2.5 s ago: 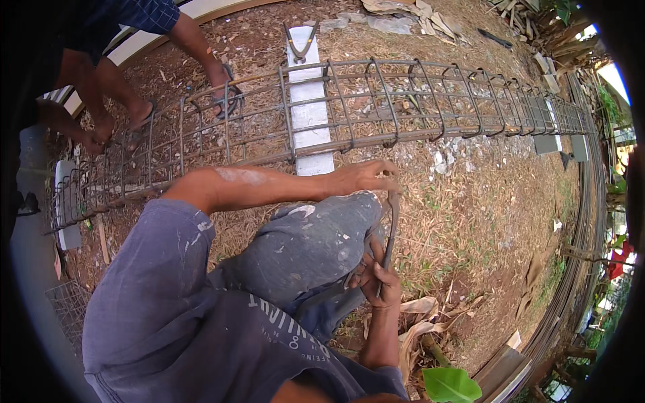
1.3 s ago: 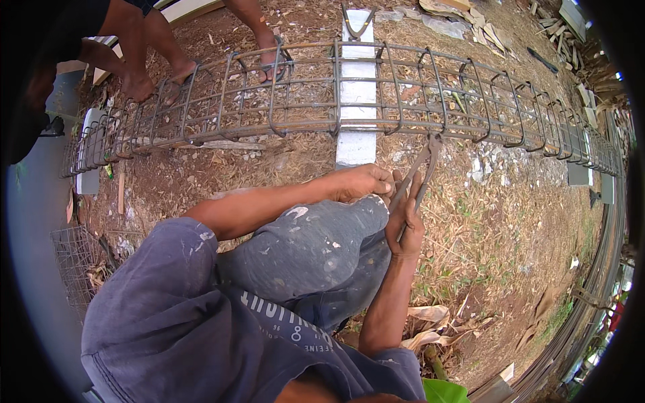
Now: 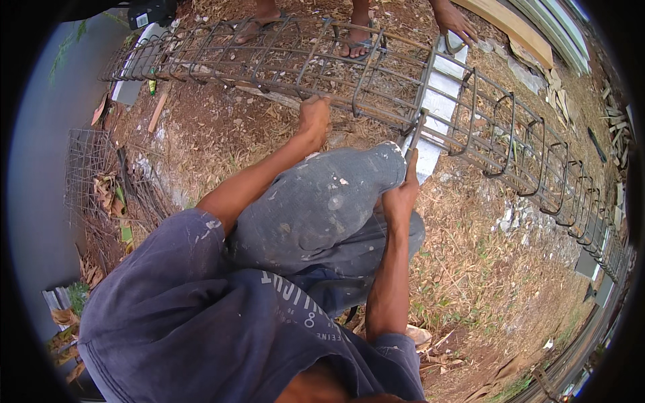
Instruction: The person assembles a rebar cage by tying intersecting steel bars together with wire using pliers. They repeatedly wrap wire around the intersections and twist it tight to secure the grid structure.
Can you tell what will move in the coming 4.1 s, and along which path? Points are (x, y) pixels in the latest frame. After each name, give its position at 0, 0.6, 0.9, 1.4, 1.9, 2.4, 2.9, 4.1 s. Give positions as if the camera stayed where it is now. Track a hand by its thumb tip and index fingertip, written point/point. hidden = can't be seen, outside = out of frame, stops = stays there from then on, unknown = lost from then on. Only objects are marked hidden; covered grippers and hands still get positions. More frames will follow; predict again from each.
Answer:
long steel tying pliers: (414, 141) (424, 200) (456, 257) (428, 295) (310, 295) (109, 167) (76, 130) (157, 129)
left hand: (327, 100)/(333, 98) (424, 134)/(421, 158) (494, 165)/(492, 184) (525, 245)/(516, 245) unknown
right hand: (387, 169)/(414, 151) (384, 211)/(392, 201) (425, 246)/(434, 245) (408, 298)/(398, 299) (239, 384)/(267, 346) (95, 277)/(101, 257) (57, 156)/(69, 140) (139, 134)/(150, 138)

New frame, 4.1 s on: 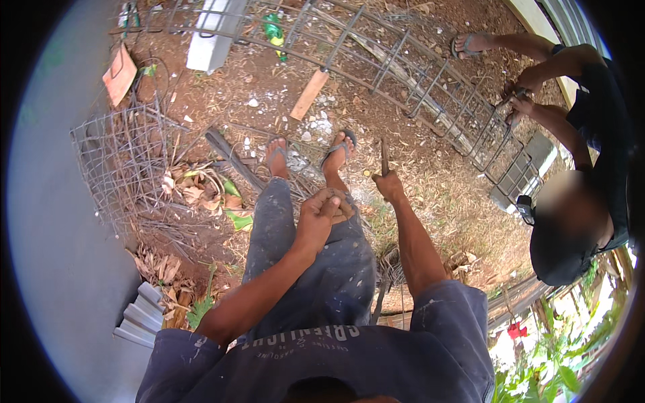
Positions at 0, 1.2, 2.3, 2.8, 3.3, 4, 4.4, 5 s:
long steel tying pliers: (385, 164) (375, 141) hidden hidden hidden hidden hidden hidden
thin tie wire: (341, 207) (404, 132) hidden hidden hidden hidden hidden hidden
left hand: (337, 197)/(345, 199) (371, 82)/(364, 72) (378, 68)/(368, 62) (376, 61)/(363, 59) (375, 60)/(365, 57) (399, 85)/(395, 70) (447, 116)/(434, 106) (443, 116)/(434, 112)
right hand: (374, 177)/(385, 179) (402, 141)/(402, 133) (383, 173)/(387, 167) (388, 177)/(391, 173) (386, 179)/(390, 174) (384, 187)/(388, 182) (392, 170)/(396, 165) (415, 153)/(418, 146)

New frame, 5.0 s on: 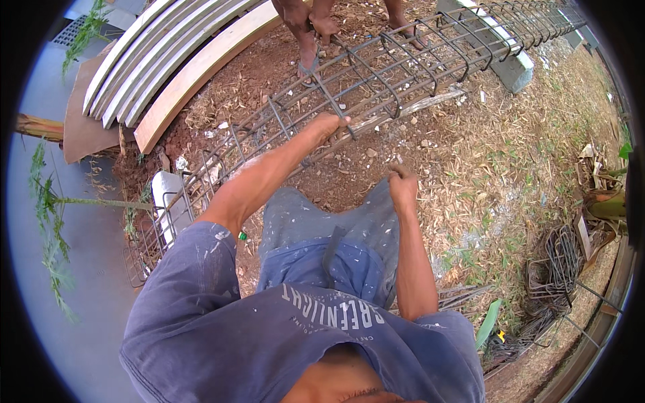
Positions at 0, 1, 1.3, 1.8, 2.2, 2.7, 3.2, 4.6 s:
left hand: (350, 119)/(347, 129) (349, 126)/(342, 138) (350, 122)/(344, 135) (347, 125)/(343, 115) (346, 126)/(346, 119) (344, 128)/(344, 119) (340, 121)/(339, 130) (341, 125)/(343, 128)
right hand: (393, 175)/(390, 166) (355, 138)/(350, 130) (353, 131)/(349, 127) (348, 129)/(348, 128) (351, 125)/(349, 131) (347, 127)/(347, 132) (349, 132)/(349, 132) (350, 137)/(355, 134)

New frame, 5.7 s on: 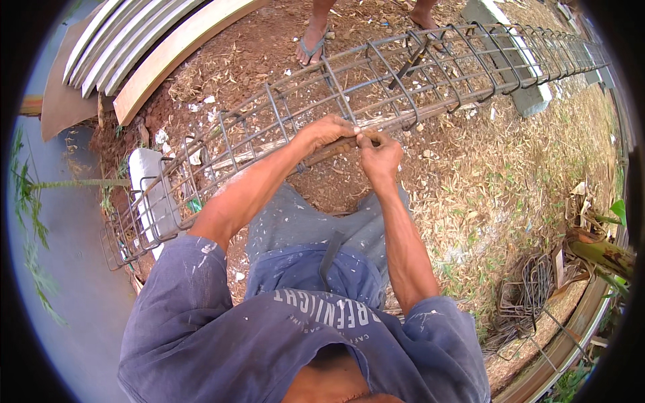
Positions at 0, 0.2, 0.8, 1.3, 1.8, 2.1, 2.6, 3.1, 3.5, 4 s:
long steel tying pliers: hidden hidden hidden hidden hidden (338, 218) (388, 237) (431, 253) (525, 196) (404, 136)
left hand: (361, 128)/(358, 137) (362, 133)/(356, 143) (363, 130)/(360, 142) (329, 155)/(328, 141) (248, 231)/(249, 224) (282, 202)/(284, 199) (250, 236)/(252, 231) (125, 251)/(127, 245) (232, 149)/(240, 146) (384, 140)/(387, 137)
right hand: (362, 135)/(365, 131) (366, 148)/(368, 143) (367, 146)/(369, 156) (453, 244)/(450, 243) (373, 270)/(383, 263) (373, 275)/(378, 264) (362, 217)/(360, 208) (431, 262)/(433, 255) (523, 219)/(527, 188) (434, 156)/(417, 116)

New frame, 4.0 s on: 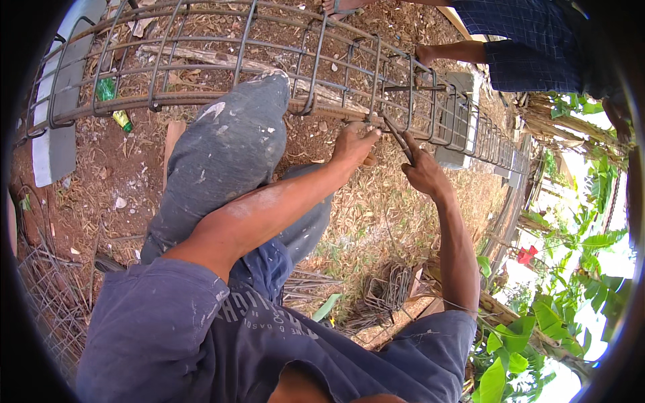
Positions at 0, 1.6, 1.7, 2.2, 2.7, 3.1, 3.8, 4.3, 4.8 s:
long steel tying pliers: (401, 142) (409, 151) (410, 151) (401, 136) (402, 115) (367, 154) (373, 168) (383, 158) (376, 169)
left hand: (379, 133)/(370, 128) (402, 160)/(414, 146) (407, 157)/(417, 139) (369, 100)/(353, 105) (367, 97)/(351, 102) (358, 85)/(344, 92) (366, 176)/(378, 168) (383, 174)/(384, 171) (375, 182)/(380, 176)
right hand: (407, 167)/(408, 131) (434, 161)/(433, 137) (437, 157)/(434, 135) (435, 151)/(430, 130) (430, 112)/(427, 96) (361, 185)/(365, 178) (371, 180)/(362, 185) (374, 190)/(385, 184) (367, 182)/(357, 191)

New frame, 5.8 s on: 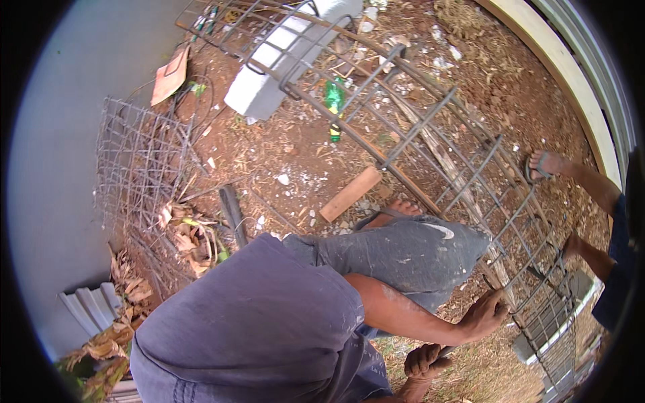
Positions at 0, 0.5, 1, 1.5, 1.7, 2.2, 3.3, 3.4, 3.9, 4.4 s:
long steel tying pliers: (459, 341) (401, 366) (171, 333) (194, 140) (218, 101) (153, 61) hidden hidden hidden hidden
thin tie wire: hidden hidden hidden hidden (102, 119) (153, 77) (193, 62) (190, 67) (182, 69) (193, 51)
left hand: (505, 302)/(503, 297) (429, 304)/(434, 299) (144, 230)/(158, 244) (106, 109)/(113, 107) (112, 104)/(116, 106) (151, 62)/(152, 69) (199, 29)/(205, 25) (196, 26)/(202, 22) (202, 21)/(209, 22) (205, 24)/(208, 25)
right hand: (452, 360)/(428, 354) (369, 384)/(382, 370) (138, 369)/(199, 324) (174, 161)/(200, 152) (207, 116)/(228, 103) (158, 74)/(162, 84) (191, 61)/(194, 63) (189, 65)/(193, 67) (181, 66)/(184, 67) (194, 48)/(194, 49)

